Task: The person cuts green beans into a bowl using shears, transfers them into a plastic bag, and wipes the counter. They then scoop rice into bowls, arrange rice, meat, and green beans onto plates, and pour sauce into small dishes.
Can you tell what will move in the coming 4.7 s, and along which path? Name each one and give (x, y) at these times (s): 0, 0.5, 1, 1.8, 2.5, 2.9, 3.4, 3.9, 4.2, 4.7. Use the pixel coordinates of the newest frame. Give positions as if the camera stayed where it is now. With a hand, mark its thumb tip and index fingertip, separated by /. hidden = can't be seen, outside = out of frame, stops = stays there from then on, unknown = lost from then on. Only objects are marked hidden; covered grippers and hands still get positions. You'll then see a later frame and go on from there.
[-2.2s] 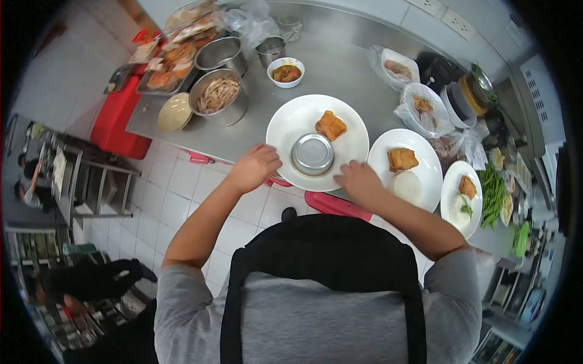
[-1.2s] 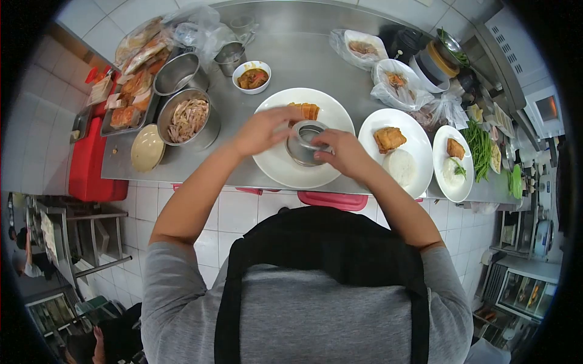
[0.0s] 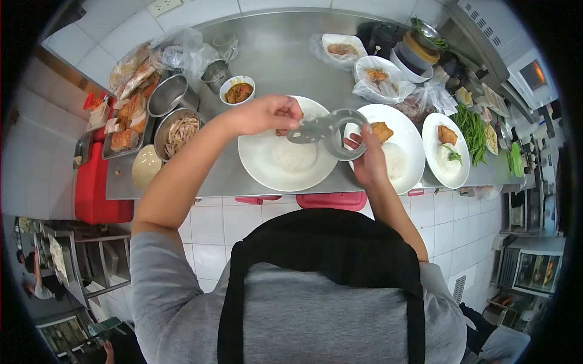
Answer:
round metal rice mold: (347, 135) (362, 150) (459, 255) (506, 256) (535, 225) (542, 213) (546, 212) (553, 194) (549, 190) hidden
flat metal mold disc: (309, 130) (362, 150) (460, 258) (507, 255) (536, 225) (543, 212) (547, 212) (553, 195) hidden hidden
left hand: (298, 127)/(296, 124) (320, 110)/(314, 108) (425, 244)/(423, 240) (510, 223)/(510, 221) (531, 204)/(530, 202) (540, 195)/(540, 194) (550, 196)/(554, 195) (552, 189)/(552, 189) (552, 188)/(554, 187) (542, 203)/(543, 201)
right hand: (367, 128)/(358, 127) (392, 148)/(368, 137) (468, 264)/(459, 259) (507, 264)/(503, 262) (536, 231)/(534, 230) (543, 218)/(541, 217) (548, 216)/(545, 217) (554, 196)/(553, 198) (551, 188)/(551, 191) (549, 194)/(549, 194)

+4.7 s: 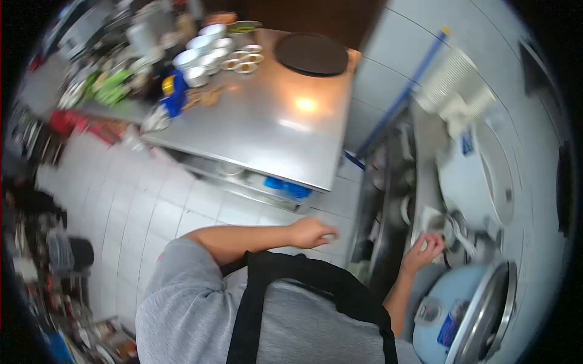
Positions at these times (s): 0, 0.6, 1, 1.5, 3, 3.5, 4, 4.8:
small bunch of green beans: hidden hidden hidden hidden hidden hidden (70, 90) (76, 103)
left hand: (327, 243)/(336, 236) (149, 284)/(149, 277) (87, 251)/(89, 249) (66, 190)/(65, 191) (54, 92)/(55, 92) (56, 97)/(55, 98) (56, 95)/(56, 96) (51, 100)/(51, 100)
right hand: (424, 234)/(426, 236) (175, 243)/(174, 239) (105, 188)/(108, 188) (85, 163)/(88, 165) (61, 87)/(60, 87) (57, 96)/(58, 91) (58, 91)/(59, 90) (65, 99)/(66, 97)

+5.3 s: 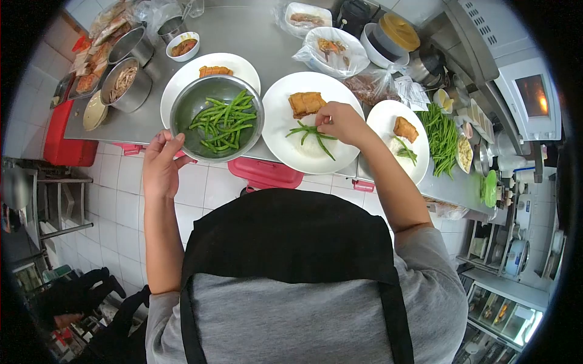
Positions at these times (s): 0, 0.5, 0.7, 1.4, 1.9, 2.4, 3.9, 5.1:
steel bowl of green beans: (217, 118) (270, 122) (259, 123) (179, 147) (162, 148) (149, 159) (142, 163) (304, 48)
small bunch of green beans: hidden hidden hidden (177, 135) (175, 118) (208, 105) (200, 108) (203, 106)
left hand: (179, 135)/(171, 140) (235, 127)/(227, 132) (225, 131)/(217, 137) (156, 167)/(151, 172) (139, 166)/(137, 173) (128, 178)/(128, 186) (123, 185)/(122, 192) (226, 73)/(236, 66)
right hand: (321, 129)/(321, 125) (317, 99)/(316, 94) (323, 108)/(323, 103) (193, 131)/(191, 124) (188, 114)/(185, 107) (213, 100)/(209, 96) (202, 101)/(199, 98) (341, 58)/(343, 46)

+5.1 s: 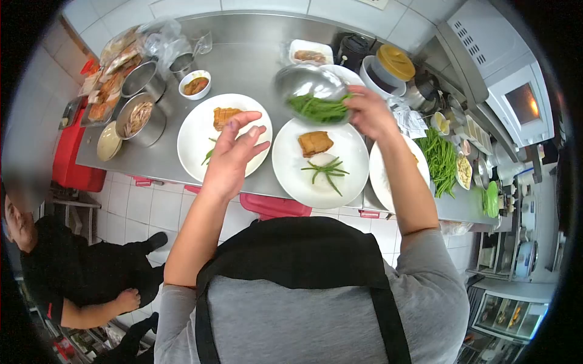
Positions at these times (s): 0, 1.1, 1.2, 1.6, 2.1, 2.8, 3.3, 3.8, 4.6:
white plate with rice and pork: (321, 161) (321, 161) (321, 161) (322, 161) (313, 162) (465, 210) (494, 251) (512, 232) (509, 196)
white plate with rice and pork: (399, 173) (399, 173) (399, 173) (399, 173) (405, 184) (480, 263) (491, 291) (509, 268) (516, 219)
steel bowl of green beans: (313, 94) (405, 49) (405, 49) (405, 49) hidden hidden hidden hidden hidden
small bunch of green beans: (325, 171) (325, 171) (325, 171) (322, 169) (312, 172) (467, 220) (499, 255) (518, 237) (516, 202)
left hand: (252, 126)/(258, 117) (246, 209)/(245, 215) (255, 208)/(254, 212) (314, 201)/(308, 188) (301, 202)/(297, 185) (464, 237)/(460, 226) (494, 253)/(492, 250) (511, 237)/(510, 234) (510, 202)/(507, 199)
right hand: (346, 102)/(346, 89) (390, 238)/(388, 239) (369, 262)/(369, 264) (412, 227)/(399, 234) (402, 211)/(397, 219) (467, 284)/(463, 286) (478, 304)/(475, 305) (501, 278)/(499, 279) (513, 228)/(512, 230)

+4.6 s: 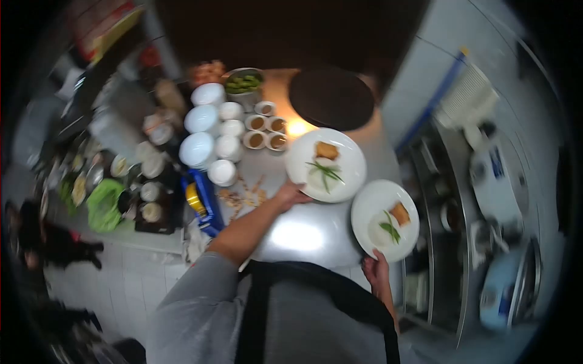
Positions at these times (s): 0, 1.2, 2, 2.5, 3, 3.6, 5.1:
white plate with rice and sliced pork: (43, 201) (43, 201) (43, 201) (43, 200) (45, 213) (91, 260) (296, 240)
small bunch of green beans: (42, 203) (42, 203) (42, 203) (42, 204) (42, 217) (82, 252) (284, 238)
pale pork end piece: hidden hidden hidden hidden hidden (92, 248) (301, 220)
thin fried pork slice: hidden hidden hidden hidden hidden (89, 277) (305, 256)
sliced fried pork belly block: (44, 195) (44, 195) (44, 195) (42, 194) (43, 211) (88, 262) (312, 238)
left hand: (306, 182)/(304, 176) (78, 283)/(80, 282) (43, 221)/(46, 220) (45, 205)/(47, 203) (44, 229)/(47, 228) (77, 258)/(84, 249) (187, 276)/(192, 274)
right hand: (375, 248)/(372, 256) (104, 273)/(109, 274) (72, 221)/(75, 226) (97, 284)/(102, 289) (136, 318)/(140, 321) (166, 335)/(169, 333) (191, 269)/(186, 259)

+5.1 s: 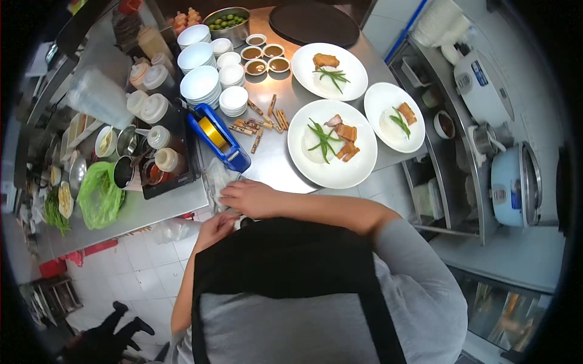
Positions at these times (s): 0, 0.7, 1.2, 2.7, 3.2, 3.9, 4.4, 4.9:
pale pork end piece: (333, 120) (333, 120) hidden hidden (337, 122) (345, 119) (354, 128) (349, 131)
thin fried pork slice: (351, 154) (351, 154) (352, 150) (351, 160) (366, 150) (363, 146) stops
sliced fried pork belly block: (346, 132) (346, 132) (346, 132) (346, 132) (346, 132) (346, 132) (357, 139) (355, 140)
left hand: (232, 221)/(237, 217) (320, 119)/(323, 114) (343, 134)/(343, 124) (349, 138)/(341, 130) (334, 120)/(334, 114) (343, 125)/(338, 116) (354, 128)/(346, 124) (350, 132)/(345, 128)
right hand: (236, 209)/(225, 200) (342, 167)/(345, 156) (343, 159)/(362, 142) (360, 163)/(363, 159) (374, 152)/(375, 147) (365, 145)/(369, 140) (363, 146)/(368, 145) (359, 149)/(364, 149)

